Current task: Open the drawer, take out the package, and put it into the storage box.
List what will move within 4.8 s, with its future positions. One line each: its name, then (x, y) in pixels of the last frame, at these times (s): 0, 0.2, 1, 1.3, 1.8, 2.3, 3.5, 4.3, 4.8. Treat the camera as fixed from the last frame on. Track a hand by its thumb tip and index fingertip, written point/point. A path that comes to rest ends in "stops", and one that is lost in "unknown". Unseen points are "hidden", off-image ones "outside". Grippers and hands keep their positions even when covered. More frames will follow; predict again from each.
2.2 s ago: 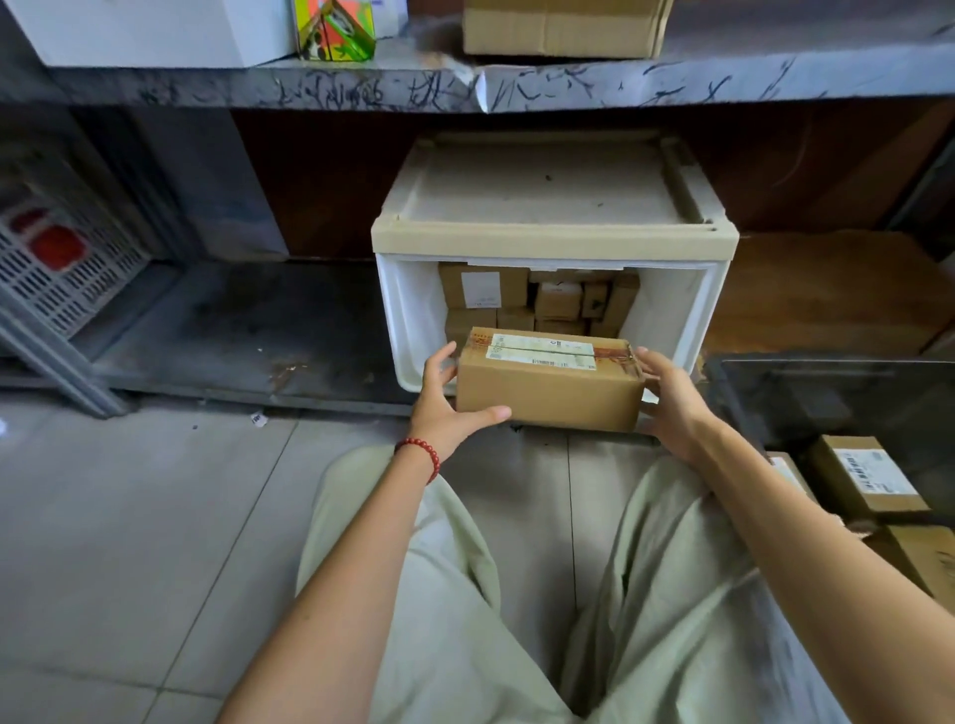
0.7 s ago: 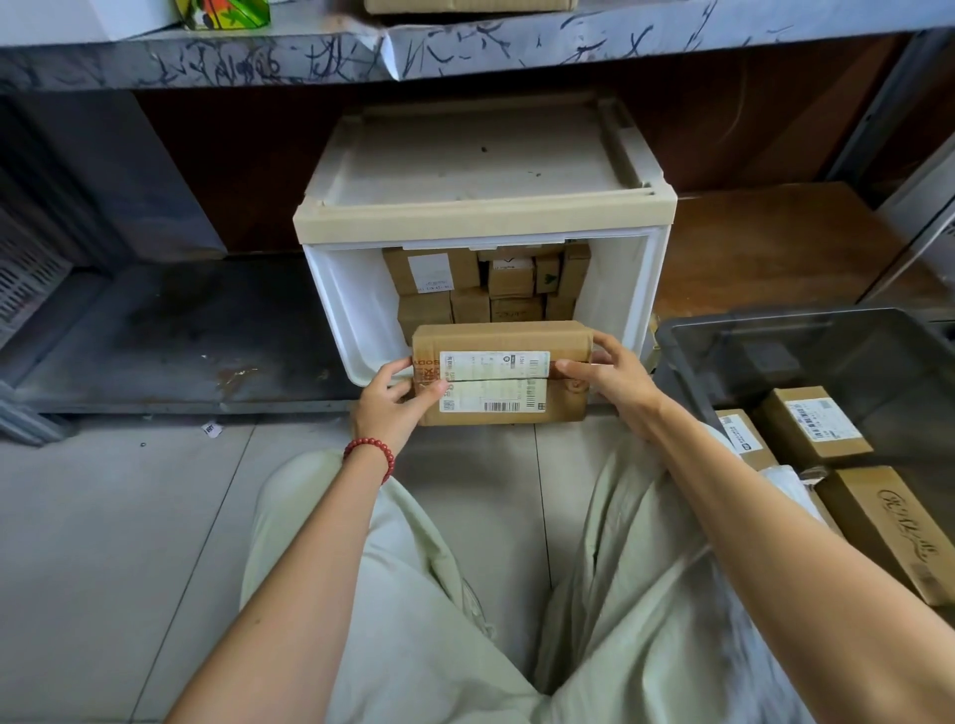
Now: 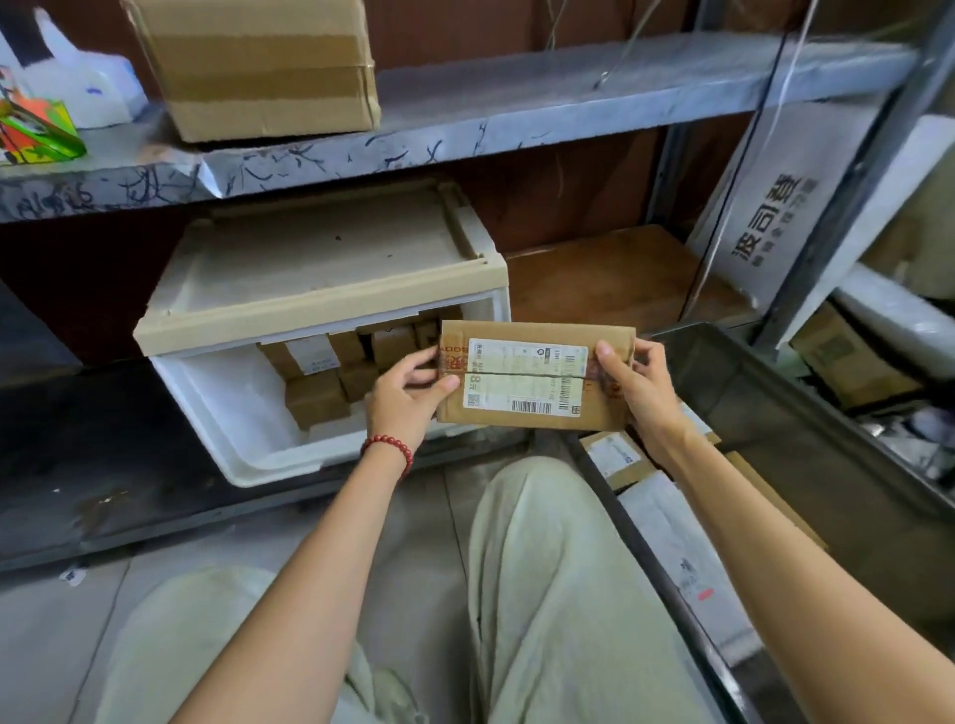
long cardboard box with pale green label: (534, 375) (634, 376) (692, 487) (667, 514) (662, 534) hidden hidden hidden hidden
left hand: (454, 377)/(436, 346) (555, 357)/(540, 339) (673, 477)/(639, 418) (659, 488)/(636, 432) (601, 402)/(587, 385) (439, 401)/(424, 379) (324, 418)/(295, 397) (329, 421)/(298, 381) (314, 370)/(286, 323)
right hand: (597, 342)/(617, 341) (675, 382)/(707, 370) (744, 499)/(772, 520) (719, 518)/(746, 542) (682, 483)/(696, 491) (521, 401)/(533, 383) (383, 407)/(400, 379) (352, 395)/(364, 353) (340, 368)/(358, 327)

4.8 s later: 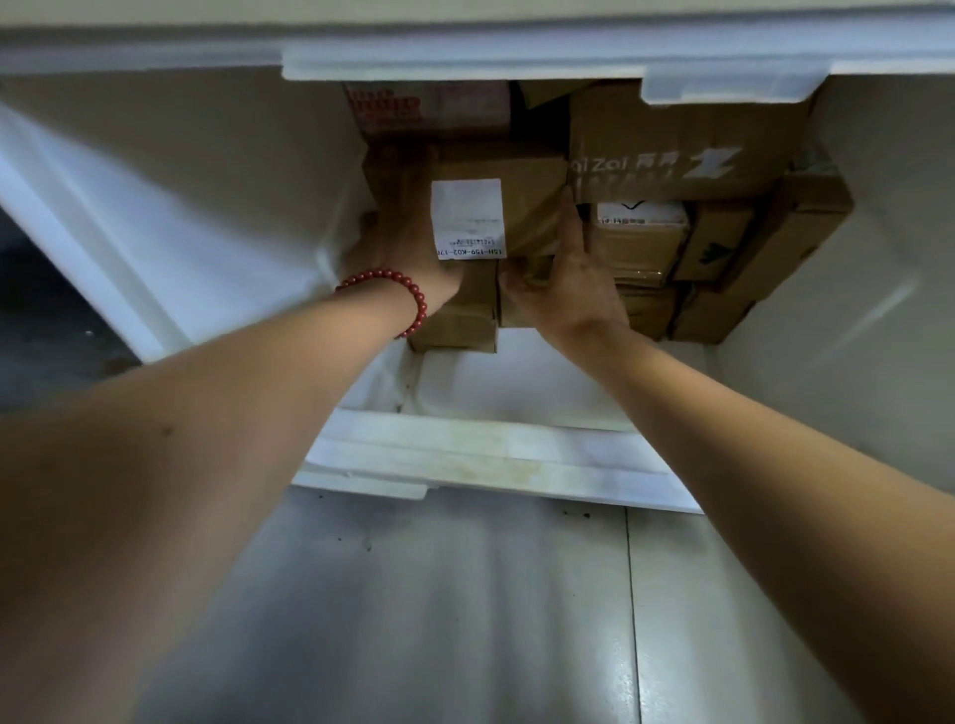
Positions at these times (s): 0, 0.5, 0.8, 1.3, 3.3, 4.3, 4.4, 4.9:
cardboard box with blue logo and white label: (469, 202) (470, 207) (469, 211) (471, 225) (451, 298) outside hidden hidden
left hand: (454, 256)/(422, 136) (440, 248)/(429, 137) (458, 244)/(425, 150) (475, 251)/(428, 156) (464, 306)/(347, 219) (501, 581)/(271, 303) outside/(197, 382) unknown
right hand: (507, 267)/(567, 183) (513, 263)/(571, 185) (518, 245)/(568, 195) (516, 255)/(558, 203) (528, 218)/(570, 288) (914, 557)/(730, 498) outside/(748, 601) unknown

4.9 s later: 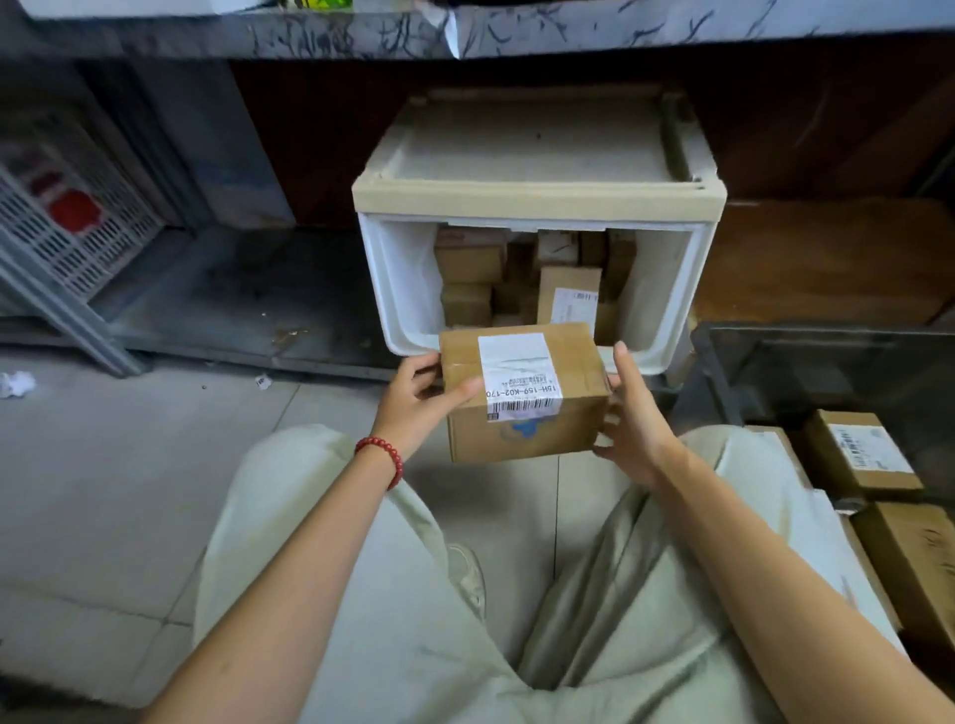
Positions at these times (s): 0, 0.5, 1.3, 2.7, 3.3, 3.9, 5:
cardboard box with blue logo and white label: (524, 391) (510, 364) (595, 296) outside outside (946, 662) (946, 662)
left hand: (479, 384)/(447, 359) (463, 358)/(436, 347) (538, 325)/(498, 266) outside outside (762, 364)/(743, 329) (535, 322)/(522, 293)
right hand: (610, 343)/(561, 364) (598, 349)/(572, 370) (661, 305)/(670, 292) outside outside (846, 386)/(886, 366) (582, 325)/(615, 305)

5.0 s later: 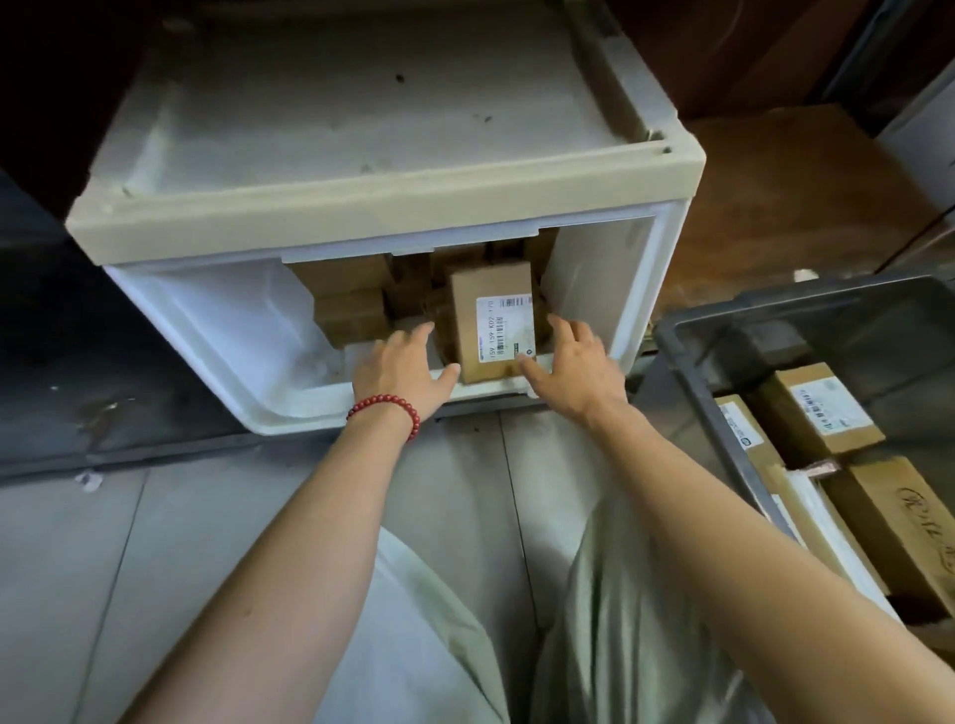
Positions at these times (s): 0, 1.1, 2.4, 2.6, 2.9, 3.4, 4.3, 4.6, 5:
small cardboard box with white label: (494, 321) (459, 348) (518, 406) (513, 416) (509, 425) (760, 412) outside outside outside
left hand: (455, 357)/(427, 315) (457, 368)/(425, 346) (472, 416)/(437, 376) (466, 410)/(433, 373) (458, 405)/(430, 393) (678, 372)/(613, 312) (913, 533)/(894, 476) (894, 504)/(867, 456) (841, 469)/(812, 427)
right hand: (518, 350)/(551, 310) (512, 402)/(508, 365) (580, 395)/(592, 361) (578, 388)/(585, 369) (567, 397)/(572, 367) (809, 369)/(777, 311) outside outside/(950, 612) outside

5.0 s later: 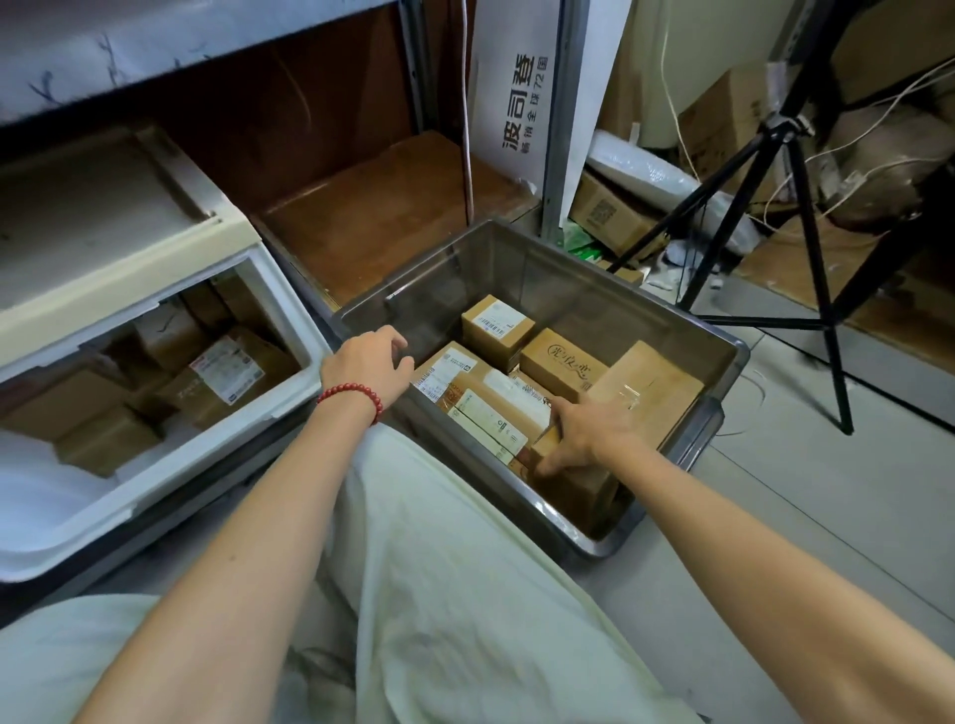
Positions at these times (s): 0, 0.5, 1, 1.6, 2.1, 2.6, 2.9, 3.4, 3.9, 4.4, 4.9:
creased ZaiZai cardboard box: (225, 378) (225, 378) (225, 378) (225, 378) (225, 378) (223, 375) (205, 385) (145, 404) (122, 467) (135, 468) (134, 462)
left hand: (411, 353)/(398, 338) (342, 368)/(331, 361) (287, 385)/(276, 374) (121, 464)/(90, 451) (143, 444)/(107, 436) (194, 408)/(161, 425) (192, 403)/(182, 409) (123, 437)/(93, 437) (60, 498)/(11, 488) (68, 489)/(9, 506) outside/(21, 485)
right hand: (532, 467)/(549, 409) (563, 475)/(548, 453) (440, 361)/(452, 356) (204, 417)/(227, 385) (210, 394)/(232, 356) (237, 384)/(267, 347) (217, 384)/(246, 360) (181, 403)/(209, 374) (176, 422)/(199, 401) (176, 415)/(204, 375) (181, 412)/(218, 406)

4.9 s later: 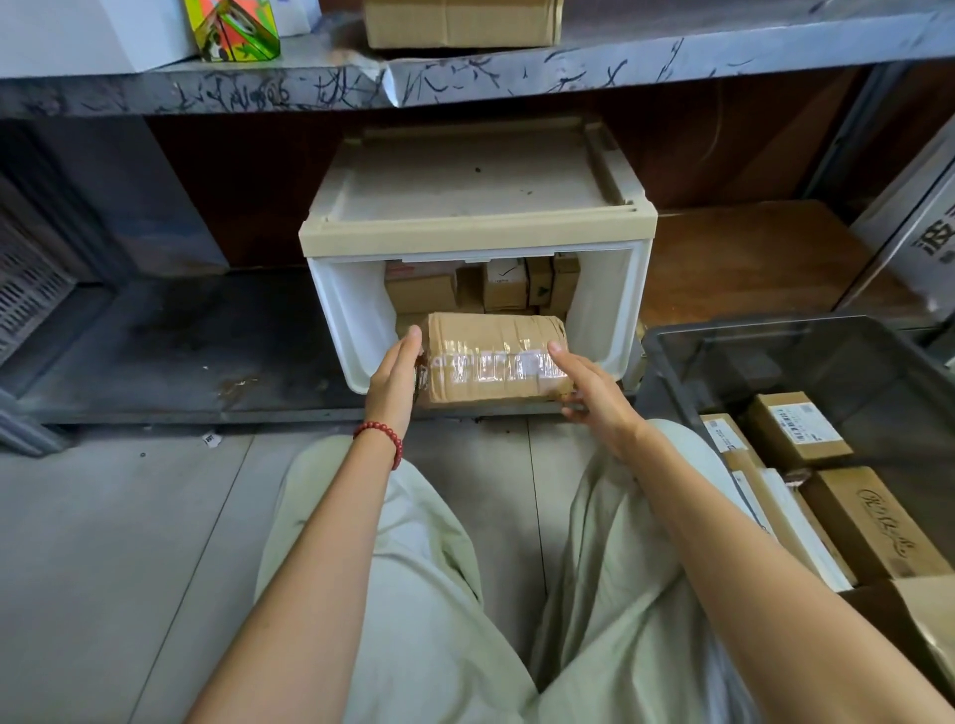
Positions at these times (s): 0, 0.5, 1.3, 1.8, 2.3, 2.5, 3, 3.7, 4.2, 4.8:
creased ZaiZai cardboard box: (492, 358) (496, 355) (512, 336) (686, 314) (866, 390) (856, 395) (772, 381) (723, 409) stops
left hand: (412, 328)/(423, 332) (437, 338)/(422, 342) (466, 338)/(441, 334) (629, 317)/(592, 299) (800, 388)/(765, 366) (805, 395)/(768, 363) (760, 402)/(736, 365) (700, 359)/(681, 330) (537, 361)/(516, 318) (431, 350)/(403, 306)
right hand: (550, 341)/(547, 352) (560, 337)/(556, 341) (573, 328)/(571, 316) (760, 312)/(756, 305) (932, 401)/(947, 388) (908, 412)/(936, 399) (817, 392)/(827, 385) (737, 369)/(742, 356) (596, 335)/(603, 317) (491, 333)/(501, 303)

